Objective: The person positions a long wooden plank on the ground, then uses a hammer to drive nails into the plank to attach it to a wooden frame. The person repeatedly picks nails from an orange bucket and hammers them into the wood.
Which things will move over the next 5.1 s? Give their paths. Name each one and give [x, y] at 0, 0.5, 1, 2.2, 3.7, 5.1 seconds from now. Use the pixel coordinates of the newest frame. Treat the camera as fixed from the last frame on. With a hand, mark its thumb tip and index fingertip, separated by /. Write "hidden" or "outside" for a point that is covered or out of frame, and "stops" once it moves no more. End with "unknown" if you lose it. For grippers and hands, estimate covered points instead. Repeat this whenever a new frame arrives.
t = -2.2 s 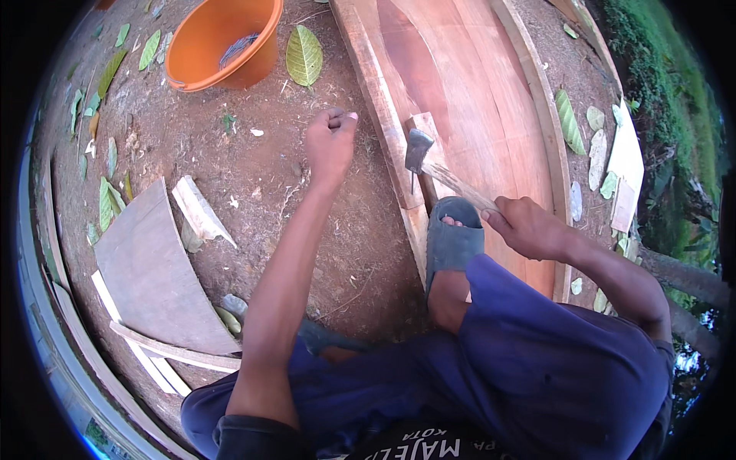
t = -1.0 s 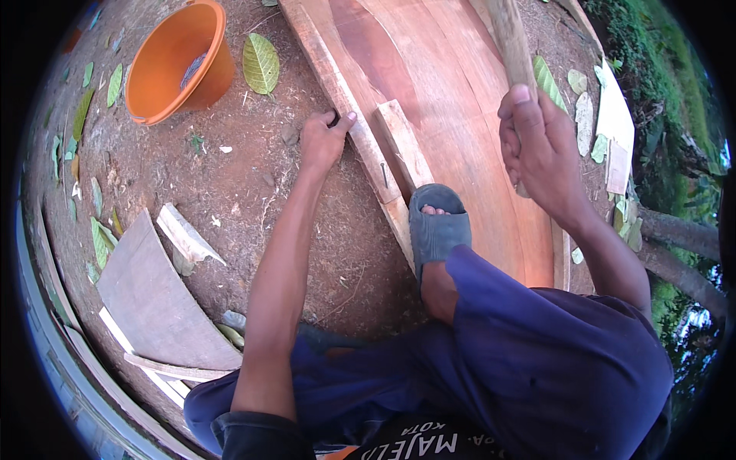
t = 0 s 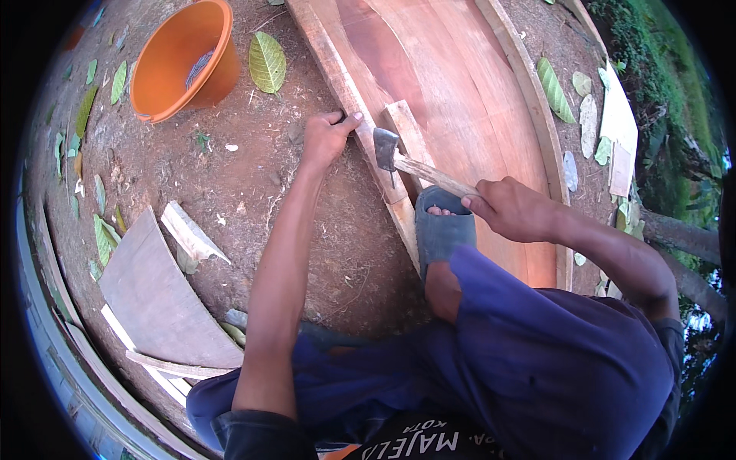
wooden-handled hammer: [428, 174] [440, 161] [435, 121] [448, 109] [428, 180] [431, 169]
right hand: [468, 189]/[493, 196] [478, 180]/[500, 194] [485, 157]/[509, 175] [496, 166]/[506, 182] [470, 183]/[496, 197] [477, 178]/[496, 195]

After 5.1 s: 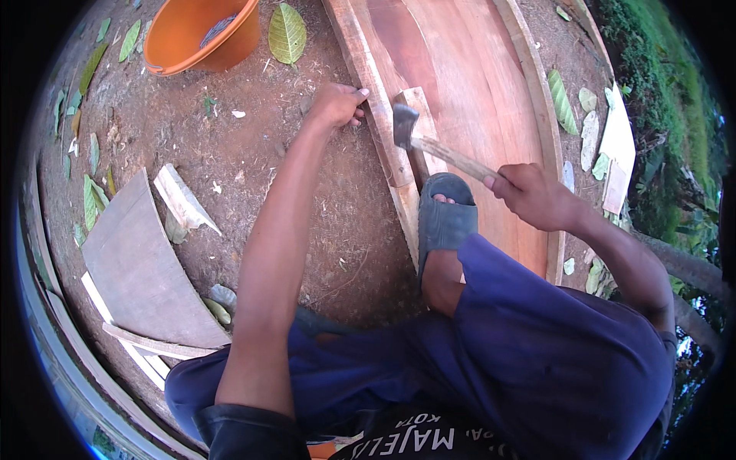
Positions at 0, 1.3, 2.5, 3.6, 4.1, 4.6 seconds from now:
wooden-handled hammer: [446, 155] [437, 189] [491, 141] stops
narrow wooden plank: [427, 133] [427, 133] [419, 135] [425, 123] [419, 140] [426, 149]
left hand: [367, 92]/[362, 98] [368, 90]/[359, 96] [353, 114]/[352, 99] [406, 133]/[426, 104] [432, 164]/[435, 144] [427, 157]/[429, 137]
right hand: [492, 169]/[507, 189] [474, 213]/[491, 222] [431, 155]/[436, 155] [419, 176]/[430, 178] [436, 179]/[444, 185] [443, 194]/[457, 202]

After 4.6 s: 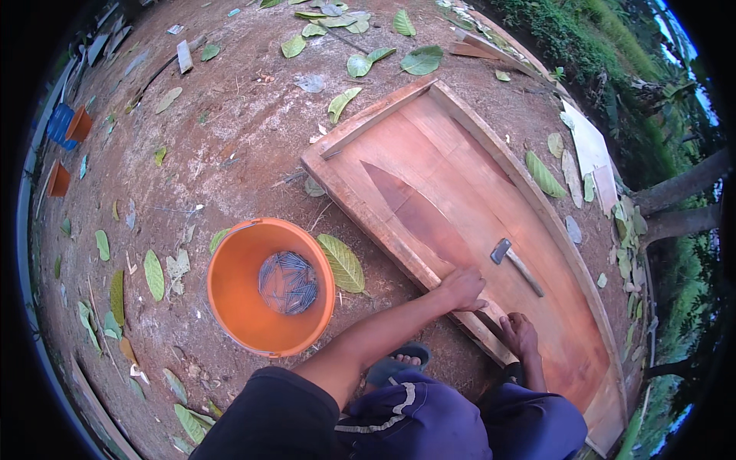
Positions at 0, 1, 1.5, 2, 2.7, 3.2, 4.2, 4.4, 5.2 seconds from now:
wooden-handled hammer: [519, 264] [516, 257] [433, 173] [380, 170] [387, 173] [362, 141] [411, 212] [399, 215] [404, 224]
narrow wooden plank: [492, 314] [479, 311] [480, 315] [478, 306] [479, 307] [479, 308] hidden hidden hidden
left hand: [486, 305]/[478, 286] [476, 296]/[470, 276] [480, 297]/[468, 288] [485, 297]/[475, 286] [484, 296]/[475, 284] [485, 297]/[474, 285] [317, 310]/[317, 300] [266, 273]/[264, 267] [269, 263]/[275, 253]
right hand: [504, 319]/[513, 315] [530, 273]/[533, 265] [461, 171]/[465, 160] [390, 151]/[394, 137] [393, 153]/[394, 137] [384, 138]/[386, 122] [430, 230]/[436, 232] [416, 234]/[424, 234] [419, 242]/[427, 242]

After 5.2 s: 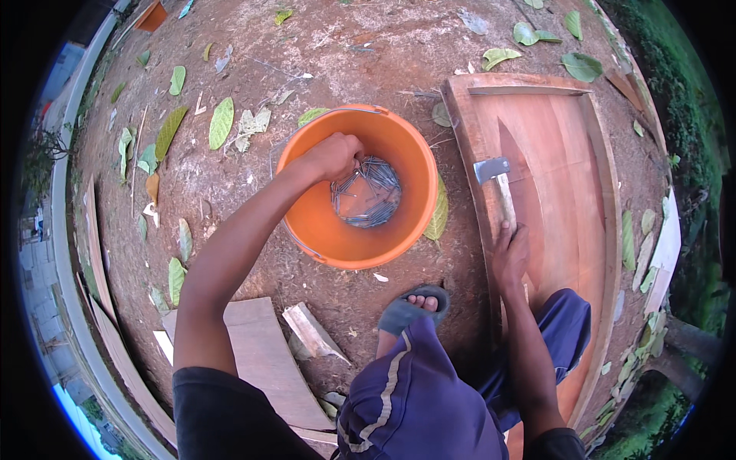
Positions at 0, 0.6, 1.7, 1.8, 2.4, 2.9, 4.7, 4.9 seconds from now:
wooden-handled hammer: [505, 198] [504, 197] [503, 196] [506, 198] [506, 195] [560, 269] outside outside
orange bucket with a few nails: [358, 186] [358, 186] [358, 186] [358, 186] [359, 181] [377, 180] [552, 380] [473, 456]
left hand: [351, 162]/[361, 156] [345, 186]/[373, 178] [360, 174]/[377, 168] [355, 180]/[364, 180] [302, 159]/[280, 122] [399, 114]/[416, 87] [598, 345]/[602, 334] [513, 453]/[518, 438]
right hand: [507, 223]/[511, 228] [507, 223]/[510, 228] [506, 222]/[509, 227] [508, 222]/[510, 229] [503, 220]/[509, 227] [526, 253]/[536, 255] outside/[508, 448] outside

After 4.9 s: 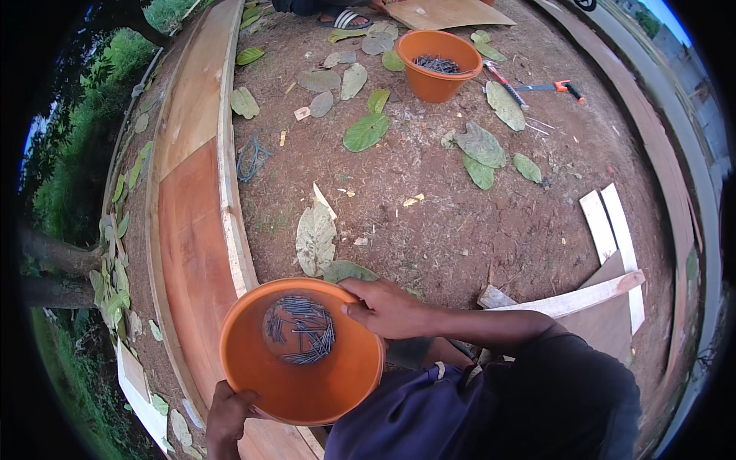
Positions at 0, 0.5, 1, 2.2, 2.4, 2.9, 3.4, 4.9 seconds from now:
orange bucket with a few nails: [302, 351] [492, 216] [489, 223] stops
orange bucket with many nails: [438, 66] [438, 66] [437, 64] [356, 266] stops
left hand: [255, 394]/[250, 377] [300, 342]/[297, 340] [262, 416]/[262, 410] [304, 329]/[296, 319] [303, 324]/[297, 314] [302, 334]/[294, 322] [304, 334]/[298, 325] [306, 319]/[302, 312]
right hand: [346, 308]/[342, 296] [481, 159]/[475, 158] [436, 82]/[440, 75] [333, 262]/[335, 257] [338, 269]/[330, 267] [355, 271]/[337, 263] [367, 275]/[346, 265] [349, 248]/[346, 252]

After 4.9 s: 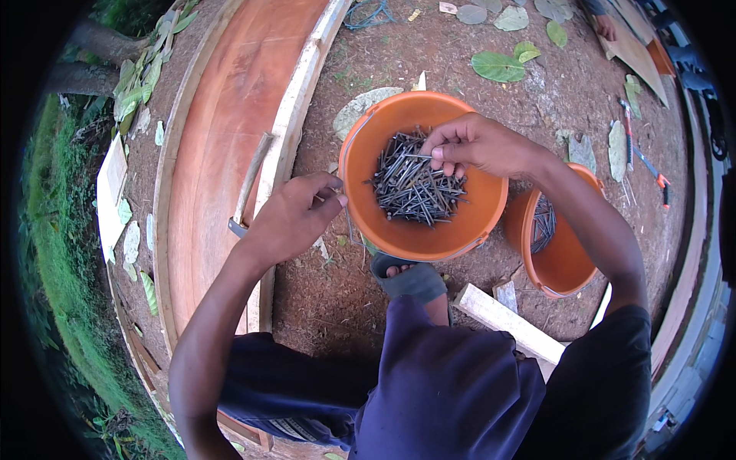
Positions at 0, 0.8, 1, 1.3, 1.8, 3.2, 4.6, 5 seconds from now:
small bunch of nails: [421, 158] hidden hidden hidden [390, 164] [357, 183] [338, 219] [331, 220]
left hand: [341, 199]/[337, 188] [343, 198]/[338, 189] [343, 200]/[339, 191] [342, 198]/[338, 191] [376, 189]/[377, 177] [361, 174]/[365, 160] [352, 180]/[360, 191] [343, 184]/[352, 194]
right hand: [436, 155]/[426, 157] [466, 174]/[455, 157] [434, 175]/[426, 160] [436, 170]/[432, 162] [407, 128]/[402, 130] [418, 178]/[415, 176] [399, 174]/[396, 171] [407, 172]/[407, 169]

